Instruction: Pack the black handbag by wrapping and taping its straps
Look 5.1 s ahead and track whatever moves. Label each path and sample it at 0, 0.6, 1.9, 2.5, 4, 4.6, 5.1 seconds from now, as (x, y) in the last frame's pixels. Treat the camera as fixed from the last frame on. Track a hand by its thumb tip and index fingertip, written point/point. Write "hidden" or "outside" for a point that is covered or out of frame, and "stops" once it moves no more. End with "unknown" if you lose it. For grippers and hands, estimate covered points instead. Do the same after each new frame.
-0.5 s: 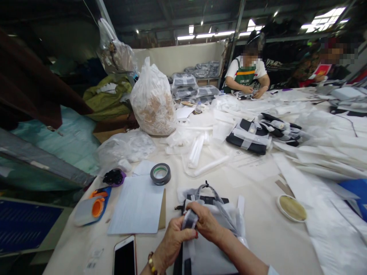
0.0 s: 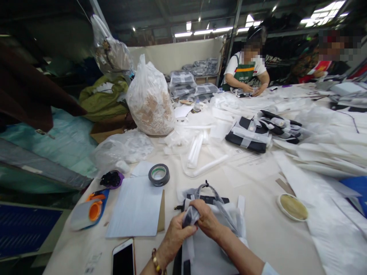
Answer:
left hand: (196, 228)/(197, 221) (192, 219)/(190, 218) (193, 219)/(189, 219) (196, 218)/(192, 220) (183, 209)/(183, 203) (198, 254)/(192, 247) (194, 255)/(192, 254)
right hand: (196, 213)/(189, 209) (193, 210)/(190, 211) (191, 214)/(192, 215) (196, 231)/(196, 221) (201, 235)/(202, 237) (201, 239)/(203, 242) (200, 253)/(201, 255)

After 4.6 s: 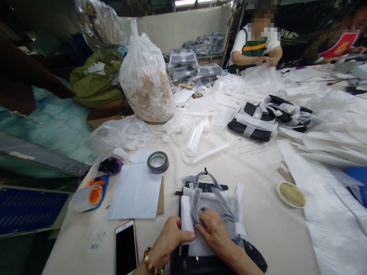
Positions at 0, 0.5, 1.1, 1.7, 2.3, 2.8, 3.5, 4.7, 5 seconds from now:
left hand: (195, 237)/(189, 230) (190, 239)/(189, 237) (192, 224)/(190, 224) (192, 218)/(190, 215) (193, 223)/(190, 218) (191, 217)/(184, 227) (189, 220)/(187, 226) (193, 218)/(186, 219) (192, 220)/(188, 221)
right hand: (198, 223)/(200, 226) (197, 236)/(197, 238) (199, 235)/(197, 236) (198, 237)/(192, 233) (199, 235)/(192, 234) stops

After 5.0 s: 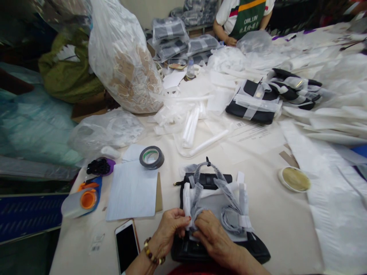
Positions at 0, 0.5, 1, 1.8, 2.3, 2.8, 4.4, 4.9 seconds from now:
left hand: (191, 219)/(187, 220) (184, 219)/(188, 221) (189, 226)/(193, 210) (194, 216)/(195, 220) (192, 216)/(195, 213) (194, 215)/(192, 214) (186, 219)/(189, 219) unknown
right hand: (197, 232)/(193, 231) (197, 231)/(192, 232) (200, 231)/(192, 230) (197, 230)/(190, 229) (201, 212)/(198, 206) (192, 208)/(184, 204) (212, 210)/(208, 199) (296, 183)/(297, 178)

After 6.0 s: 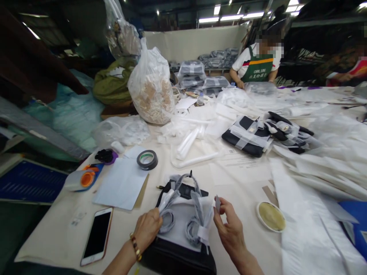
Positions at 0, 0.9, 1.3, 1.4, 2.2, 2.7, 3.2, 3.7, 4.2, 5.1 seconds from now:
black handbag with wrapped straps: (182, 226) (180, 229) (181, 230) (181, 230) (181, 229) (177, 221) (177, 221) stops
white adhesive strip: (217, 204) (166, 221) (166, 219) (166, 218) (166, 223) (155, 211) stops
left hand: (159, 216)/(159, 220) (157, 216)/(159, 218) (157, 215)/(158, 219) (157, 216)/(158, 219) (156, 217)/(159, 219) (155, 220)/(161, 216) (156, 220)/(161, 218) (161, 220)/(162, 221) (159, 224)/(164, 223) (158, 222)/(164, 222)
right hand: (216, 210)/(217, 215) (175, 222)/(170, 226) (173, 222)/(170, 225) (171, 219)/(167, 221) (172, 225)/(167, 232) (167, 225)/(165, 229) (171, 223)/(167, 226) (160, 220)/(165, 221) (163, 216)/(166, 217) (167, 214)/(166, 209)

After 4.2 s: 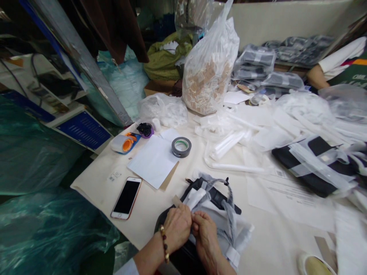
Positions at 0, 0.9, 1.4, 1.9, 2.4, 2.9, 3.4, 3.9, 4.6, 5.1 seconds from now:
black handbag with wrapped straps: (203, 227) (202, 227) (201, 225) (201, 227) (202, 229) (203, 231) (201, 231) (200, 229) (201, 224) (204, 219)
white adhesive strip: (179, 203) (180, 203) (182, 204) (183, 206) (188, 209) (188, 209) (191, 213) (192, 211) stops
left hand: (184, 219)/(187, 218) (184, 216)/(188, 218) (185, 216)/(189, 218) (186, 220)/(189, 221) (181, 215)/(184, 216) (181, 213)/(185, 207) (186, 212)/(186, 214) (185, 213)/(188, 214) (194, 213)/(183, 215) (193, 212)/(196, 213)
right hand: (194, 215)/(195, 218) (196, 214)/(194, 207) (188, 197)/(186, 196) (183, 202)/(183, 205) (190, 207)/(187, 211) (191, 214)/(186, 220) (192, 213)/(188, 223) (190, 210)/(190, 220) (193, 212)/(191, 221) (194, 210)/(193, 219)

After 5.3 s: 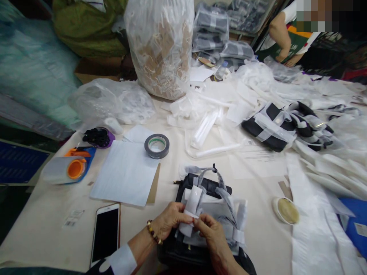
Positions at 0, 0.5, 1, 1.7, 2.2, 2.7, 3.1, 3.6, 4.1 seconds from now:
right hand: (193, 219)/(197, 226) (193, 220)/(195, 224) (195, 219)/(198, 225) (194, 218)/(199, 226) (196, 222)/(198, 224) (199, 226)/(196, 224) (195, 219)/(196, 223) stops

